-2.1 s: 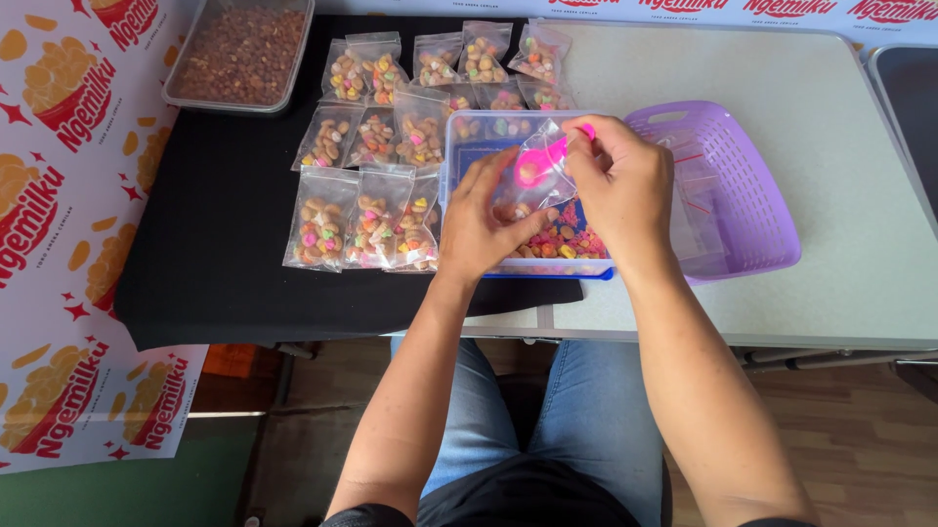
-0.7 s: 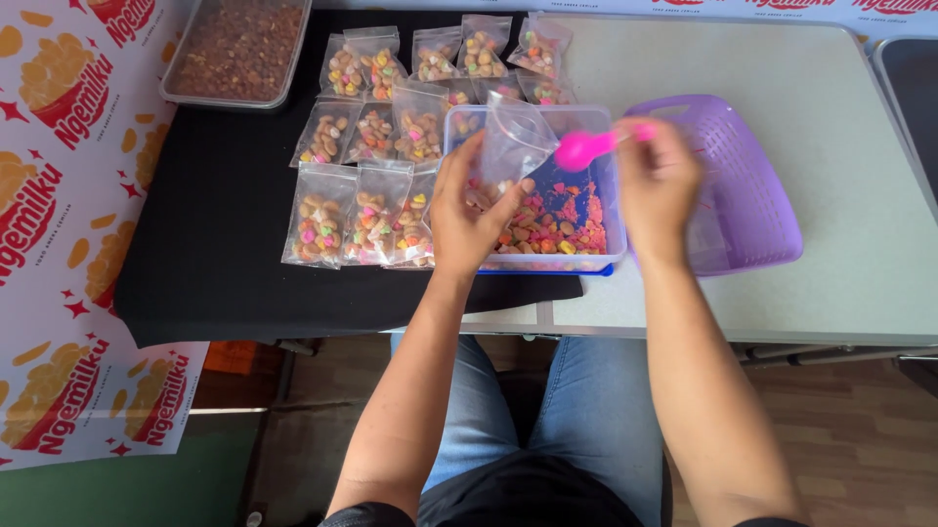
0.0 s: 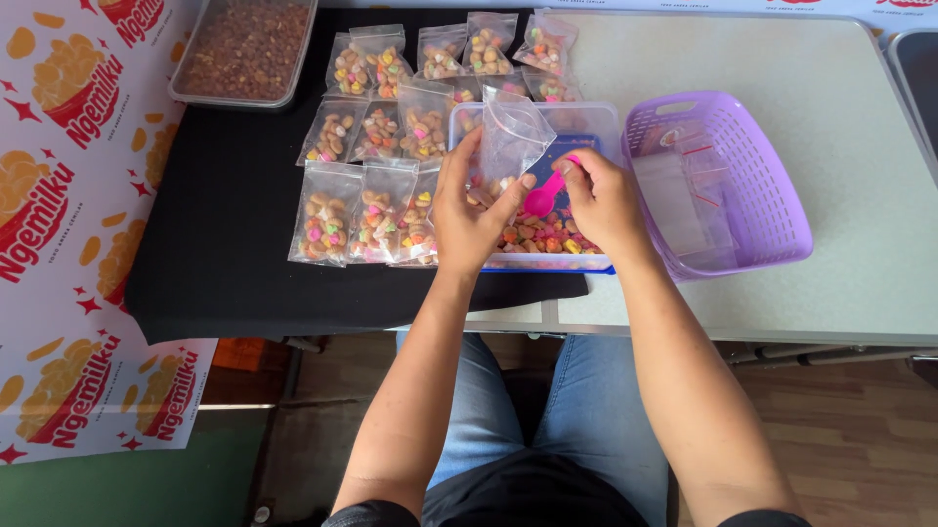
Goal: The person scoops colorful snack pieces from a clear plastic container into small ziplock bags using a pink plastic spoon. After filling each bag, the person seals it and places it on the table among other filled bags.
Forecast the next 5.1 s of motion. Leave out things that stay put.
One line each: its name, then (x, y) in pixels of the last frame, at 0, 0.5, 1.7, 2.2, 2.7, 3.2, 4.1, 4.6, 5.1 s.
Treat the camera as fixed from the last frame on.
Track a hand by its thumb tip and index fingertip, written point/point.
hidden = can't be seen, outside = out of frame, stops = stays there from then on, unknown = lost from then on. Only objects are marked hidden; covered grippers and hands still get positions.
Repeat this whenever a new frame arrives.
pink plastic spoon: (551, 187) (551, 193) (541, 211) (607, 162) (643, 127) (614, 130) (572, 161) (578, 153) (580, 164)
small clear ziplock bag: (506, 149) (508, 146) (508, 147) (526, 152) (540, 163) (549, 171) (549, 169) (546, 166) (510, 143)
left hand: (534, 180)/(480, 132) (535, 180)/(479, 130) (535, 181)/(478, 129) (547, 193)/(496, 136) (550, 204)/(520, 143) (553, 215)/(527, 148) (558, 221)/(528, 151) (560, 217)/(528, 150) (536, 181)/(483, 130)
right hand: (569, 159)/(561, 161) (577, 159)/(564, 168) (563, 175)/(550, 187) (657, 121)/(636, 126) (709, 89)/(686, 99) (672, 91)/(648, 101) (610, 128)/(592, 126) (619, 126)/(600, 125) (605, 150)/(599, 145)

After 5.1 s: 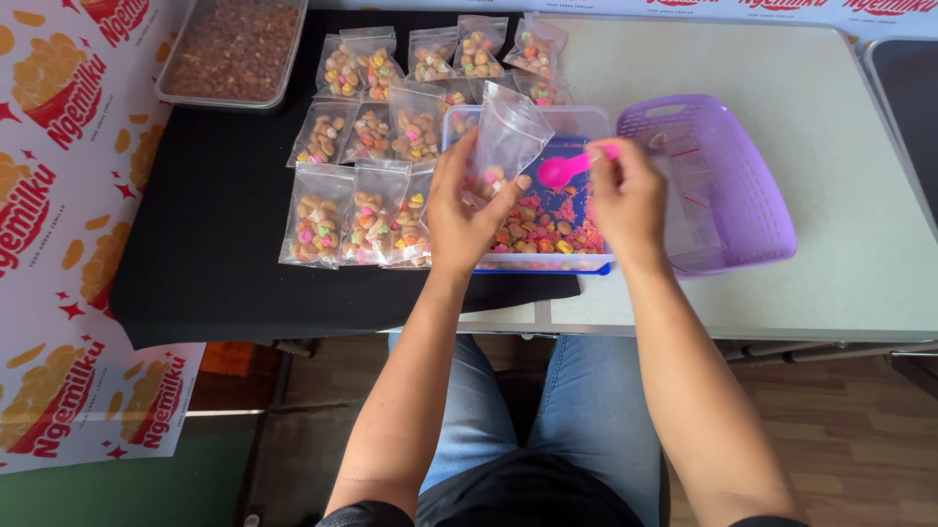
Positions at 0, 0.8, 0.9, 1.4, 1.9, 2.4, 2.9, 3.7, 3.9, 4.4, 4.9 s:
pink plastic spoon: (573, 165) (521, 164) (521, 161) (496, 167) (493, 170) (493, 173) (512, 176) (556, 186) (558, 188) (578, 175) (640, 108)
small clear ziplock bag: (504, 143) (473, 135) (471, 135) (453, 137) (453, 135) (453, 135) (458, 137) (481, 138) (486, 141) (491, 143) (525, 161)
left hand: (530, 182)/(478, 131) (506, 169)/(454, 124) (503, 170)/(451, 126) (487, 168)/(439, 127) (486, 168)/(438, 125) (488, 167)/(439, 127) (494, 168)/(444, 125) (513, 173)/(463, 122) (512, 172)/(461, 121) (517, 181)/(469, 129) (545, 203)/(507, 143)
right hand: (597, 151)/(591, 147) (536, 152)/(527, 148) (535, 147)/(527, 146) (503, 156)/(494, 158) (501, 157)/(491, 164) (499, 158)/(491, 174) (535, 154)/(521, 156) (593, 170)/(577, 165) (593, 171)/(577, 165) (617, 162)/(604, 154) (690, 91)/(679, 81)

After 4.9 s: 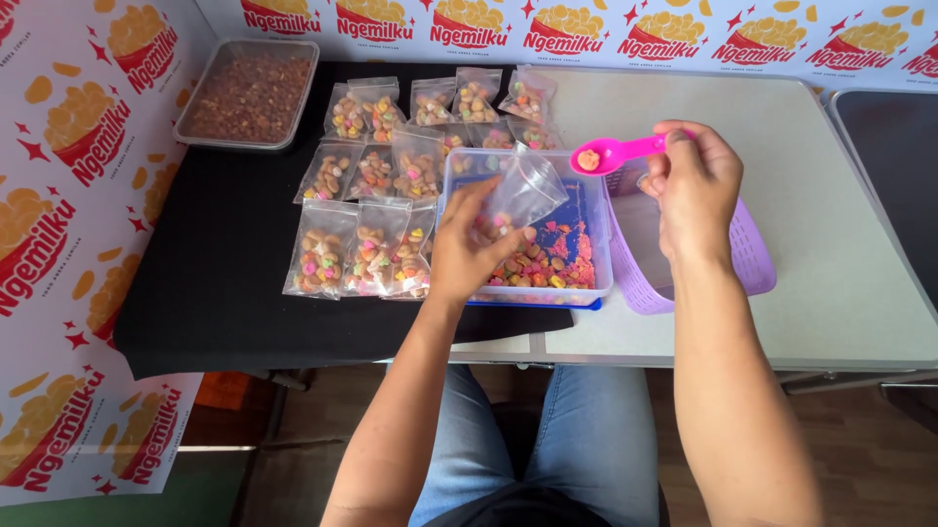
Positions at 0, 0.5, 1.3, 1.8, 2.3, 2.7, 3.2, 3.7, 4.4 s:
pink plastic spoon: (623, 151) (589, 167) (557, 193) (557, 199) (560, 198) (557, 200) (560, 196) (565, 191) (556, 205)
small clear ziplock bag: (519, 198) (528, 201) (529, 202) (530, 202) (530, 204) (529, 204) (529, 203) (529, 202) (499, 184)
left hand: (538, 236)/(502, 182) (539, 247)/(509, 186) (540, 250)/(511, 186) (539, 250)/(511, 188) (538, 251)/(510, 189) (539, 251)/(511, 188) (539, 251)/(512, 188) (538, 249)/(514, 192) (521, 222)/(477, 173)
right hand: (668, 136)/(658, 127) (631, 145)/(616, 138) (595, 170)/(577, 170) (595, 176)/(575, 177) (601, 177)/(582, 178) (599, 182)/(580, 181) (605, 179)/(586, 179) (607, 177)/(589, 176) (583, 199)/(581, 192)

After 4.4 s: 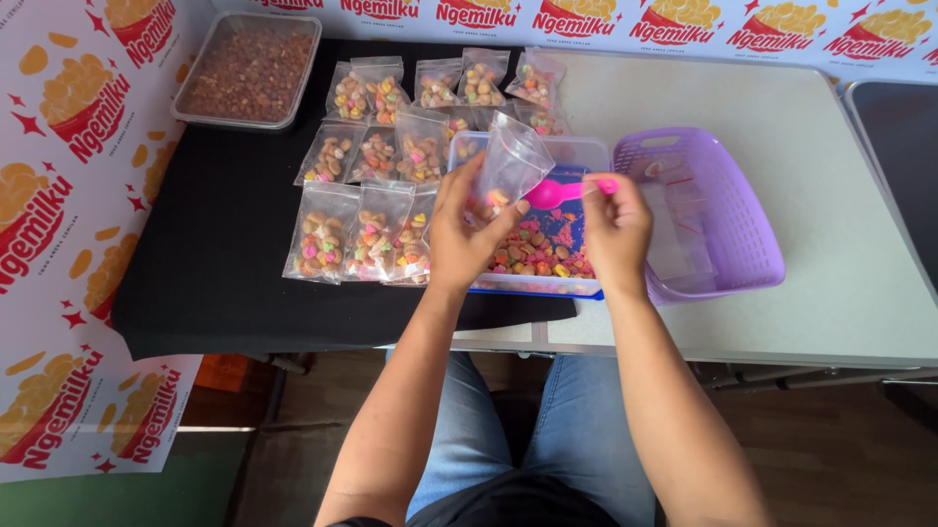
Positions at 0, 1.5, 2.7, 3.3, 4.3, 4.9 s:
pink plastic spoon: (564, 192) (498, 183) (603, 148) (602, 149) (557, 183) (568, 178)
small clear ziplock bag: (507, 168) (455, 155) (523, 179) (536, 187) stops
left hand: (529, 208)/(484, 156) (484, 186)/(440, 147) (543, 221)/(504, 166) (545, 232)/(514, 169) stops
right hand: (593, 185)/(591, 178) (511, 175)/(498, 171) (648, 142)/(632, 129) (652, 137)/(635, 123) (600, 160)/(580, 157) (607, 168)/(588, 162)

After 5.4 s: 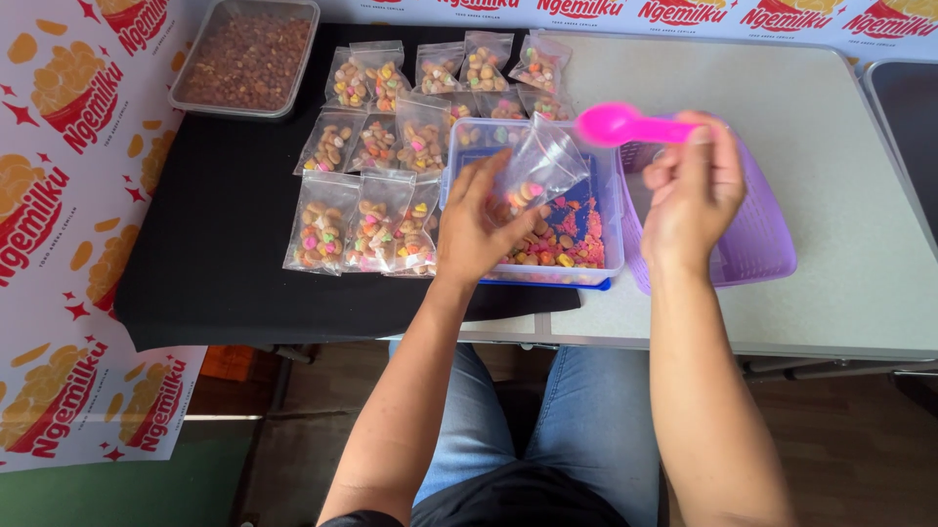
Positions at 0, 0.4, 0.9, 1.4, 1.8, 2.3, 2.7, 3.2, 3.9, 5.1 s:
pink plastic spoon: (636, 129) (564, 186) (555, 190) (565, 185) (554, 200) (553, 203) (569, 186) (637, 130) (568, 154) (570, 164)
small clear ziplock bag: (536, 170) (514, 156) (491, 151) (492, 149) (496, 150) (498, 150) (505, 153) (531, 169) (539, 176) (535, 178)
left hand: (547, 213)/(511, 152) (536, 198)/(488, 144) (515, 182)/(462, 139) (512, 182)/(460, 138) (519, 187)/(466, 138) (522, 188)/(469, 139) (527, 191)/(475, 141) (545, 212)/(511, 156) (549, 226)/(523, 163) (548, 220)/(518, 159)
right hand: (703, 130)/(687, 115) (587, 172)/(581, 164) (568, 183)/(561, 175) (572, 173)/(575, 171) (561, 172)/(565, 179) (568, 174)/(569, 182) (605, 159)/(589, 163) (691, 104)/(670, 106) (611, 126)/(593, 125) (613, 146)/(593, 144)

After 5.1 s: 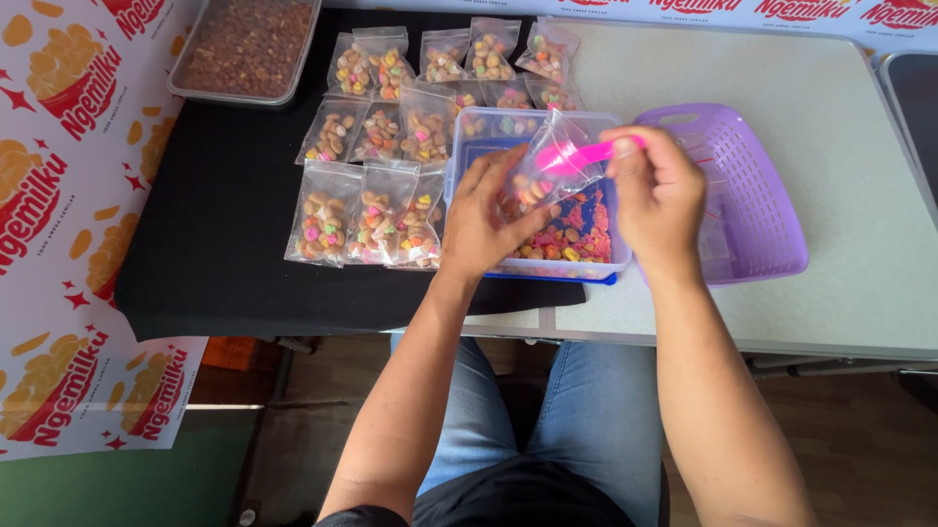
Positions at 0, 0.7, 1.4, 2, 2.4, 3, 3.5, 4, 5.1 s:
pink plastic spoon: (580, 155) (565, 188) (557, 203) (541, 216) (555, 202) (646, 124) (631, 129) (596, 141) (574, 152)
small clear ziplock bag: (544, 168) (520, 145) (505, 140) (511, 141) (514, 140) (539, 157) (546, 165) stops
left hand: (556, 213)/(526, 149) (541, 184)/(492, 133) (527, 178)/(476, 128) (531, 179)/(480, 127) (533, 181)/(484, 131) (543, 198)/(514, 140) (552, 213)/(523, 149) stops
right hand: (625, 136)/(605, 134) (581, 172)/(575, 168) (571, 182)/(566, 186) (562, 185)/(553, 192) (580, 173)/(566, 180) (701, 103)/(686, 100) (682, 106)/(664, 101) (641, 115)/(623, 111) (611, 134)/(595, 130)

